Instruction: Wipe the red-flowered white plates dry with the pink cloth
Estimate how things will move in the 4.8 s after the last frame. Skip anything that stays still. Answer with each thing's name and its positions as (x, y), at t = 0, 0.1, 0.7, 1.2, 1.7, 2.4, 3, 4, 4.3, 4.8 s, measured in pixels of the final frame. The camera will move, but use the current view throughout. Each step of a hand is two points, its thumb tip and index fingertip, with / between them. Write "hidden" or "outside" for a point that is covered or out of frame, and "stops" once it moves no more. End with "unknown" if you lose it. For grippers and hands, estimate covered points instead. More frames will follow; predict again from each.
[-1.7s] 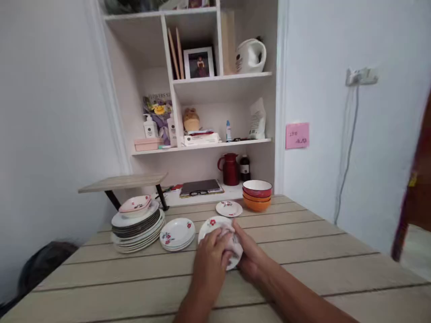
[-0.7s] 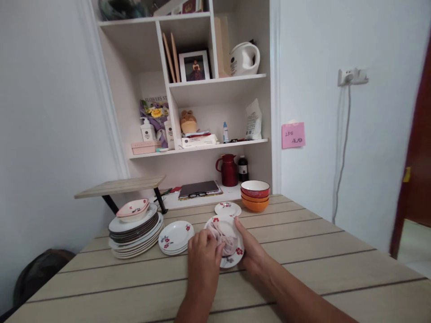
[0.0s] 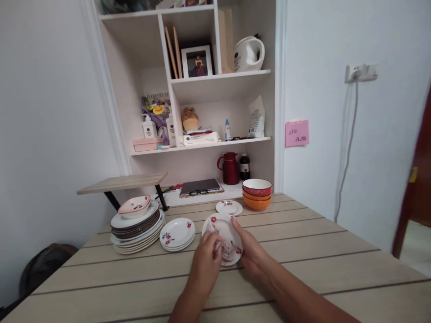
pink cloth: (224, 247) (227, 246) (226, 247) (227, 245) (220, 242) (226, 241) (231, 242) (229, 241) (215, 234) (222, 237)
small white plate with red flowers: (222, 240) (223, 240) (225, 238) (225, 239) (224, 241) (223, 240) (220, 243) (225, 240) (222, 246) (219, 249)
left hand: (218, 249)/(226, 245) (220, 248)/(229, 246) (220, 256)/(228, 249) (221, 248)/(226, 236) (213, 240)/(219, 234) (219, 249)/(226, 248) (222, 254)/(230, 252) (218, 254)/(225, 250) (204, 245)/(210, 238) (213, 248)/(219, 240)
right hand: (231, 217)/(218, 225) (231, 217)/(218, 225) (232, 217)/(220, 225) (232, 217)/(219, 225) (233, 217)/(218, 224) (233, 217)/(218, 227) (231, 218)/(218, 231) (234, 217)/(219, 224) (228, 221)/(214, 229) (226, 222)/(213, 232)

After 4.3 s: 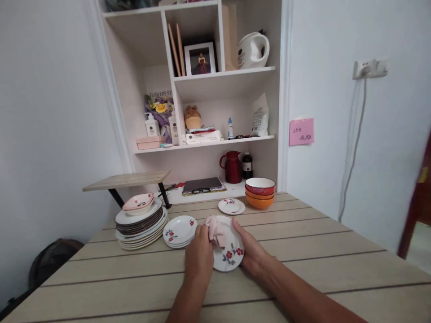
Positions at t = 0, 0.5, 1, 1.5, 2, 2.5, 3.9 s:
pink cloth: (217, 231) (224, 235) (235, 240) (237, 237) (221, 242) (230, 249) (220, 239)
small white plate with red flowers: (224, 243) (220, 246) (225, 239) (225, 240) (223, 245) (222, 245) (217, 252)
left hand: (206, 242)/(212, 236) (215, 245)/(221, 237) (222, 251)/(225, 232) (231, 254)/(239, 238) (210, 239)/(210, 236) (223, 245)/(233, 244) (214, 239)/(221, 241)

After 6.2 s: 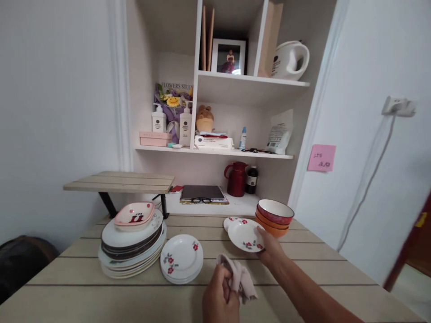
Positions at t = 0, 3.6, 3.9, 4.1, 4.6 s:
pink cloth: (237, 278) hidden (253, 296) (236, 290) (238, 291)
small white plate with red flowers: (246, 235) (239, 227) stops
right hand: (253, 228)/(253, 225) (253, 241)/(249, 236) (251, 241)/(247, 232) (238, 245)/(232, 243) (194, 251)/(202, 247)

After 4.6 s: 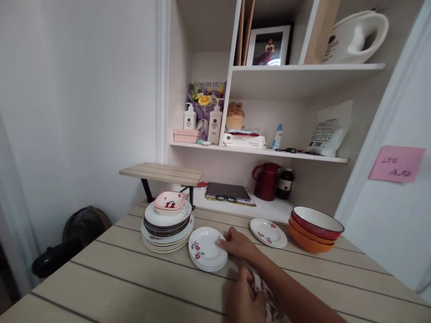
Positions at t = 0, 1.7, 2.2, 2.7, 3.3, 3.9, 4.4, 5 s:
pink cloth: (264, 293) (265, 297) (267, 298) (261, 291) (261, 280) (274, 283) (268, 283) (265, 284)
small white plate with red flowers: (207, 246) (218, 245) (245, 241) (274, 262) (278, 290) (271, 283) (265, 295) (273, 285)
left hand: (259, 299)/(257, 288) (260, 308)/(261, 293) (258, 302)/(258, 288) (256, 279)/(253, 280) (248, 276)/(249, 254) (260, 292)/(278, 276) (253, 285)/(270, 270) (253, 285)/(269, 271)
right hand: (219, 243)/(226, 241) (231, 239)/(232, 236) (255, 253)/(252, 242) (274, 258)/(268, 255) (272, 271)/(260, 265) (277, 262)/(258, 264) (273, 268)/(252, 262) (283, 262)/(257, 260)

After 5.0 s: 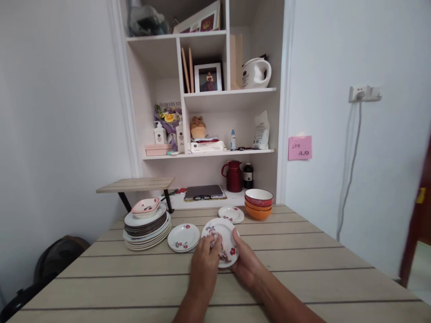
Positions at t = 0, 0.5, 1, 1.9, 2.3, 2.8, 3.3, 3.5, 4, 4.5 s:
pink cloth: (219, 246) (216, 244) (219, 246) (214, 241) (209, 240) (216, 246) (223, 251) (218, 244) (227, 256) (221, 260)
small white plate with red flowers: (220, 242) (221, 243) (213, 253) (217, 255) (216, 252) (225, 237) (216, 246) (210, 258) (217, 251) (226, 243)
left hand: (212, 249)/(221, 237) (209, 248)/(214, 233) (213, 247)/(218, 231) (206, 246)/(215, 234) (205, 241)/(206, 231) (213, 250)/(214, 238) (218, 251)/(222, 241) (211, 248)/(214, 236) (221, 260)/(239, 251) (218, 257)/(228, 251)
right hand: (231, 229)/(216, 233) (230, 230)/(217, 233) (222, 235)/(212, 236) (223, 238)/(217, 233) (225, 232)/(216, 233) (238, 223)/(227, 222) (228, 231)/(214, 235) (222, 234)/(206, 239) (231, 228)/(213, 239) (238, 223)/(227, 228)

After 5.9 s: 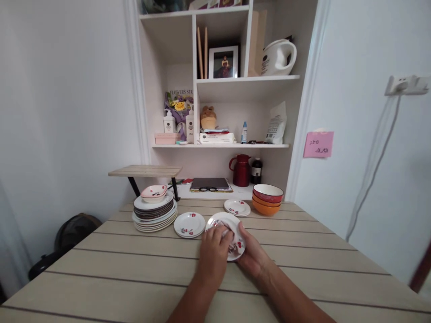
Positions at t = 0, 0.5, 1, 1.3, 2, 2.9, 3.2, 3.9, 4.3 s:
pink cloth: (226, 236) (215, 233) (226, 237) (216, 235) (214, 233) (217, 233) (223, 240) (234, 251) (224, 235)
small white plate with red flowers: (226, 237) (221, 239) (220, 240) (222, 239) (221, 240) (225, 236) (226, 236) (225, 237) (218, 245)
left hand: (226, 242)/(234, 234) (211, 233)/(214, 224) (226, 239)/(230, 231) (215, 235)/(217, 226) (212, 233)/(215, 224) (212, 237)/(220, 226) (217, 244)/(224, 229) (238, 252)/(248, 247) (224, 237)/(228, 222)
right hand: (236, 222)/(222, 227) (232, 224)/(220, 227) (230, 226)/(219, 227) (232, 225)/(221, 226) (229, 226)/(219, 226) (234, 222)/(222, 224) (238, 220)/(222, 224) (240, 219)/(220, 230) (232, 223)/(213, 227)

